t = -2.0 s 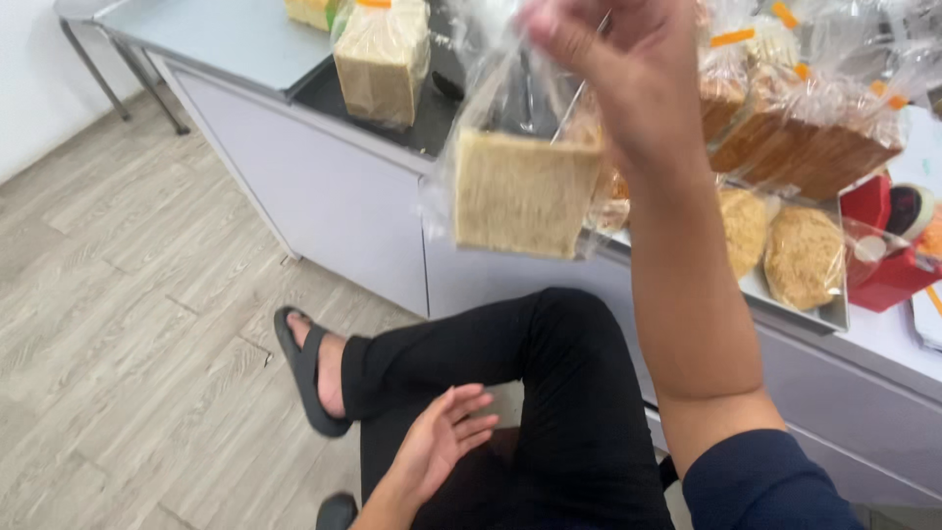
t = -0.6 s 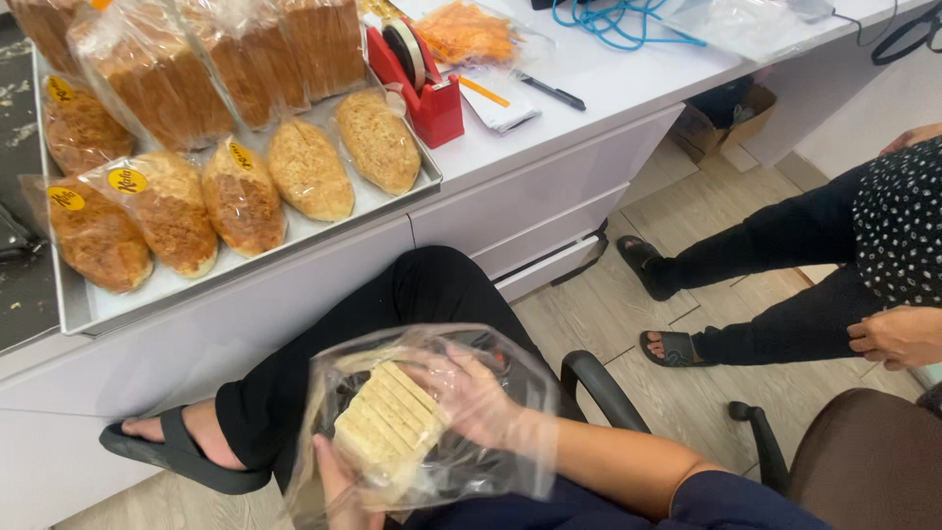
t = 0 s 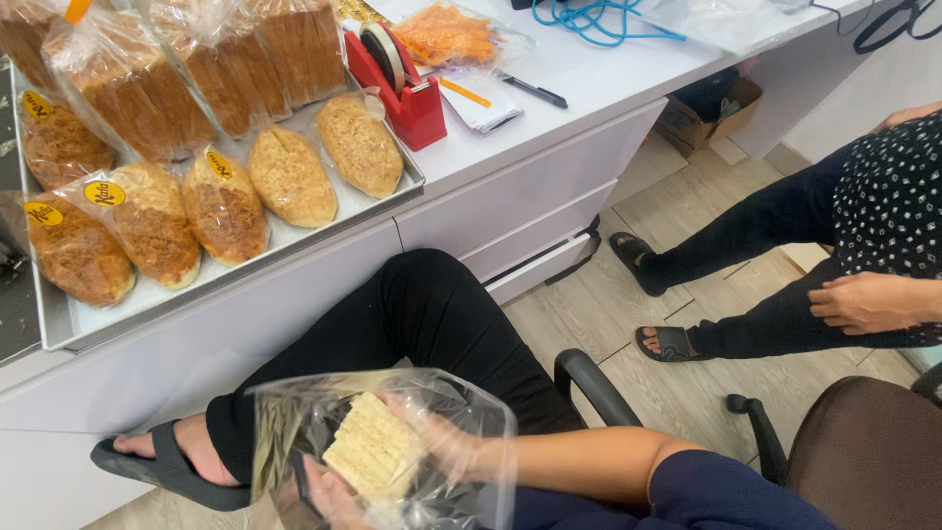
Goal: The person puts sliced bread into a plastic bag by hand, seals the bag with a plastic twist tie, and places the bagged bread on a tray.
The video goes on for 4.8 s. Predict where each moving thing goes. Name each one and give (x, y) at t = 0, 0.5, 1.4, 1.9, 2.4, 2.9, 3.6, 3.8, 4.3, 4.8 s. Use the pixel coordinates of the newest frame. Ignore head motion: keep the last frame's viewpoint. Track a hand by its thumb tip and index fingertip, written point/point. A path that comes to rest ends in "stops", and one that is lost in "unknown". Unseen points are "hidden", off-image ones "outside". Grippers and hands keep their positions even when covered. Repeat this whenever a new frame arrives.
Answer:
clear plastic bag of sliced white bread: (377, 446) (283, 523) (273, 454) (296, 440) (295, 458) (276, 433) (262, 439) (269, 436) (295, 464) (334, 455)
left hand: (321, 461)/(314, 460) outside/(252, 516) (213, 490)/(213, 448) (275, 451)/(237, 435) (230, 475)/(234, 446) (213, 450)/(204, 413) (233, 505)/(174, 492) (327, 503)/(276, 484) (156, 519)/(170, 488) (213, 470)/(252, 440)
right hand: (386, 402)/(364, 400) (295, 487)/(280, 474) (303, 421)/(286, 389) (301, 387)/(277, 393) (275, 401)/(267, 419) (247, 372)/(232, 378) (324, 427)/(323, 357) (369, 505)/(346, 412) (302, 392)/(306, 392) (394, 347)/(358, 363)

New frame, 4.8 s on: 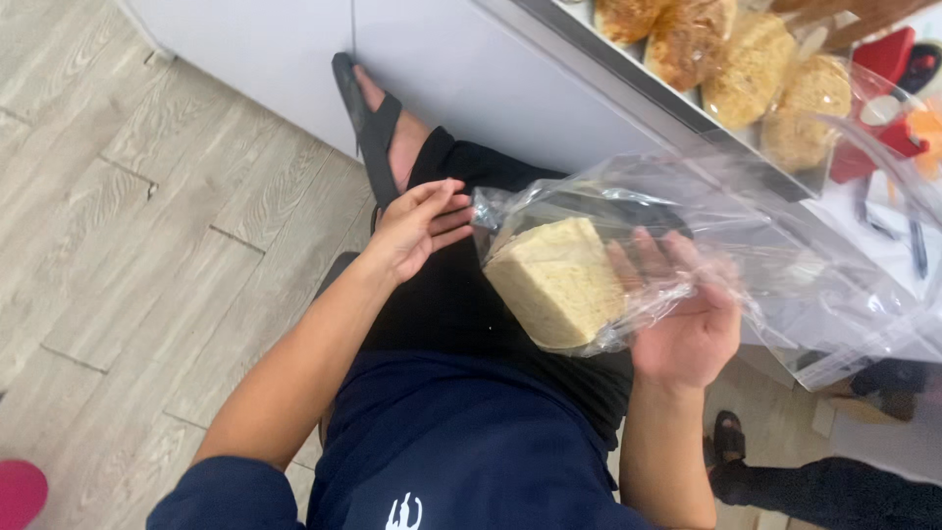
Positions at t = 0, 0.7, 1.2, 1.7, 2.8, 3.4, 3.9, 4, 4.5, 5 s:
clear plastic bag of sliced white bread: (559, 280) (531, 315) (529, 322) (514, 304) (490, 256) (481, 256) (488, 271) (493, 271) stops
left hand: (453, 176)/(469, 188) (452, 220)/(473, 193) (465, 242)/(465, 234) (482, 257)/(511, 237) (439, 173)/(451, 176) (412, 146)/(427, 141) (493, 107)/(496, 123) (511, 97)/(512, 114) (558, 25)/(552, 35) (516, 380)/(483, 344)
right hand: (705, 284)/(693, 266) (643, 314)/(624, 311) (639, 318)/(625, 324) (573, 286)/(568, 272) (560, 317)/(600, 319) (578, 327)/(595, 337) (548, 362)/(563, 373) (546, 362)/(566, 370) (529, 359)/(562, 376) (499, 382)/(519, 404)

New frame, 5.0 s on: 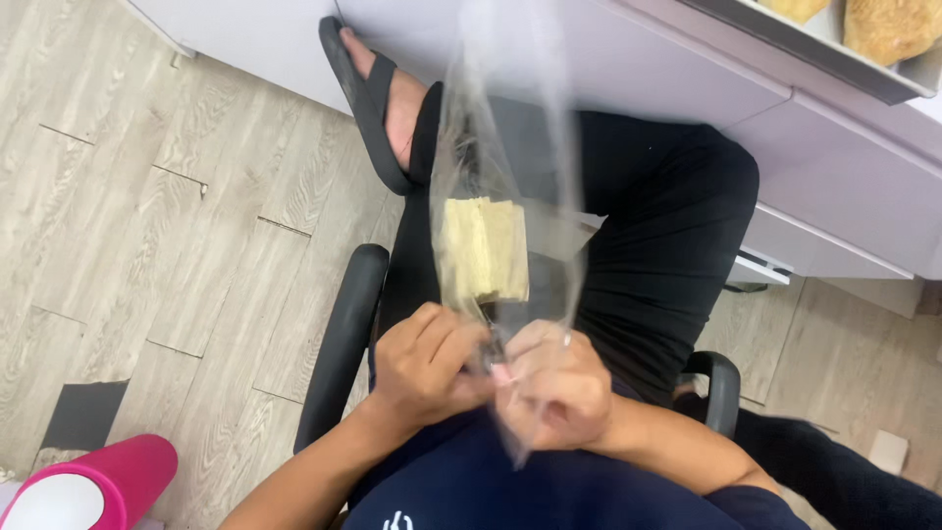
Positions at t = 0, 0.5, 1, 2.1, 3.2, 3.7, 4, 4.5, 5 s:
clear plastic bag of sliced white bread: (487, 250) (505, 249) (504, 249) (500, 258) (492, 267) stops
left hand: (515, 373)/(482, 334) (511, 363)/(499, 347) (459, 340)/(469, 337) (465, 347)/(458, 329) (439, 352)/(443, 333) (466, 336)/(460, 325) (448, 333)/(449, 335) (450, 340)/(438, 313) (452, 344)/(436, 321)
right hand: (500, 374)/(524, 396) (499, 339)/(509, 330) (507, 352)/(504, 339) (494, 343)/(498, 326) (489, 341)/(496, 340) (488, 335)/(493, 332) (494, 330)/(492, 330) (499, 337)/(501, 327) (503, 330)/(504, 330)

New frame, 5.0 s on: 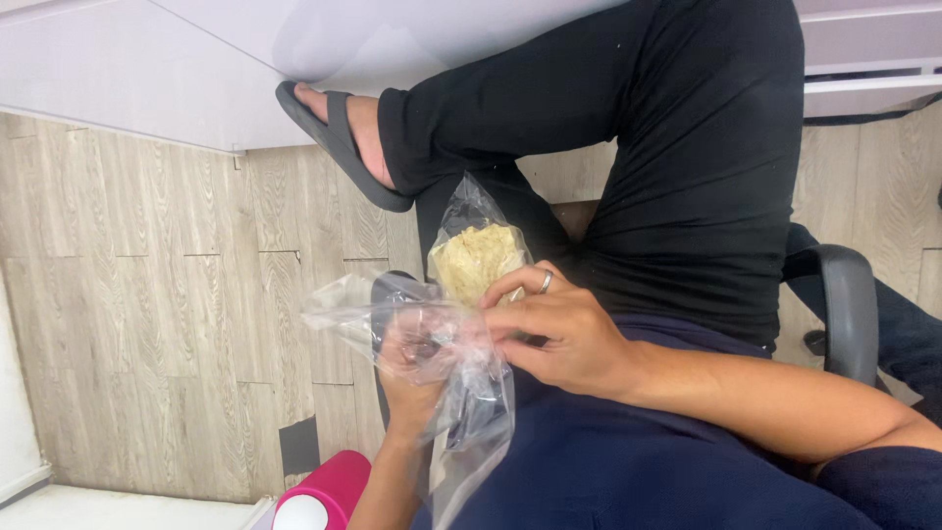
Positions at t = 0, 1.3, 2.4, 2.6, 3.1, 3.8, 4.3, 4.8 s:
left hand: (469, 353)/(450, 334) (455, 348)/(456, 338) (482, 365)/(465, 340) (455, 338)/(450, 338) (470, 335)/(468, 331) (478, 329)/(473, 328) (497, 312)/(454, 217) unknown
right hand: (486, 339)/(482, 341) (484, 340)/(473, 340) (518, 325)/(492, 333) (486, 349)/(480, 341) (503, 324)/(499, 332) (498, 331)/(505, 316) (524, 285)/(514, 273) (546, 244)/(528, 226)

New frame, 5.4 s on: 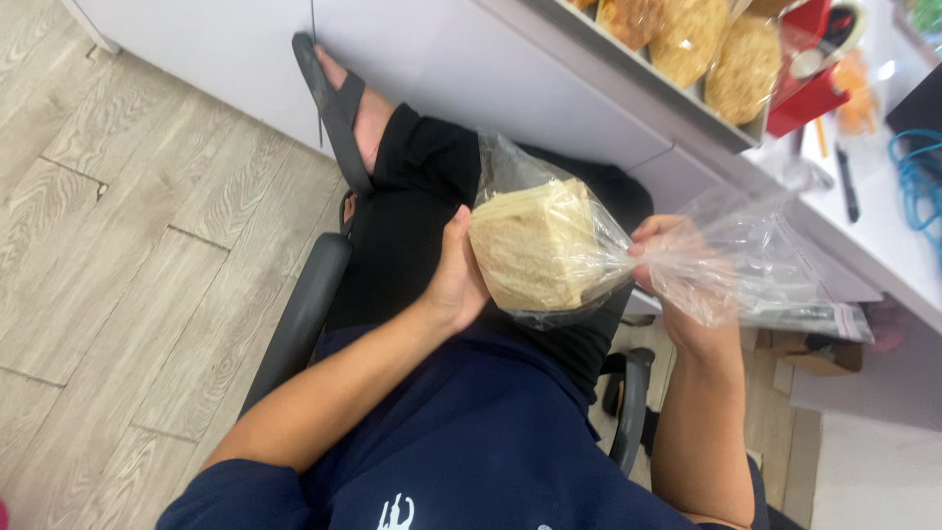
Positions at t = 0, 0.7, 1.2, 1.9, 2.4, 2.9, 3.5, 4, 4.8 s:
clear plastic bag of sliced white bread: (540, 247) (442, 295) (446, 281) (435, 285) (437, 278) (437, 281) (441, 278) (455, 279) (449, 272)
left hand: (460, 200)/(513, 198) (394, 199)/(372, 174) (459, 302)/(467, 295) (452, 306)/(457, 302) (451, 317)/(460, 305) (444, 309)/(449, 307) (460, 328)/(459, 320) (464, 320)/(457, 317) (441, 304)/(419, 318)
right hand: (624, 276)/(640, 248) (477, 323)/(488, 308) (485, 325)/(481, 314) (471, 319)/(476, 300) (474, 321)/(465, 310) (467, 330)/(465, 305) (463, 290)/(438, 267) (505, 288)/(511, 214) (481, 305)/(470, 300)

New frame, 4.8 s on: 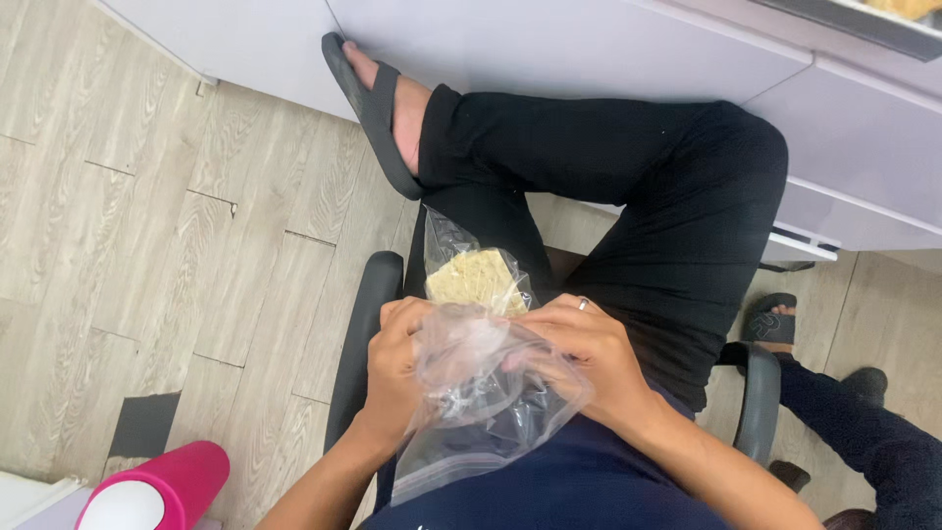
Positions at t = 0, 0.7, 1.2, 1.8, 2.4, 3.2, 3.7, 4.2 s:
clear plastic bag of sliced white bread: (477, 302) (479, 287) (476, 287) (495, 291) (698, 125) (924, 238) outside (925, 222)
left hand: (474, 336)/(453, 352) (467, 328)/(444, 294) (465, 335)/(471, 309) (483, 337)/(493, 272) (510, 66)/(670, 24) (754, 305)/(801, 292) (718, 332)/(707, 326) (720, 305)/(717, 284)
right hand: (511, 343)/(501, 334) (491, 325)/(498, 339) (492, 323)/(500, 327) (523, 295)/(548, 244) (932, 59)/outside unknown

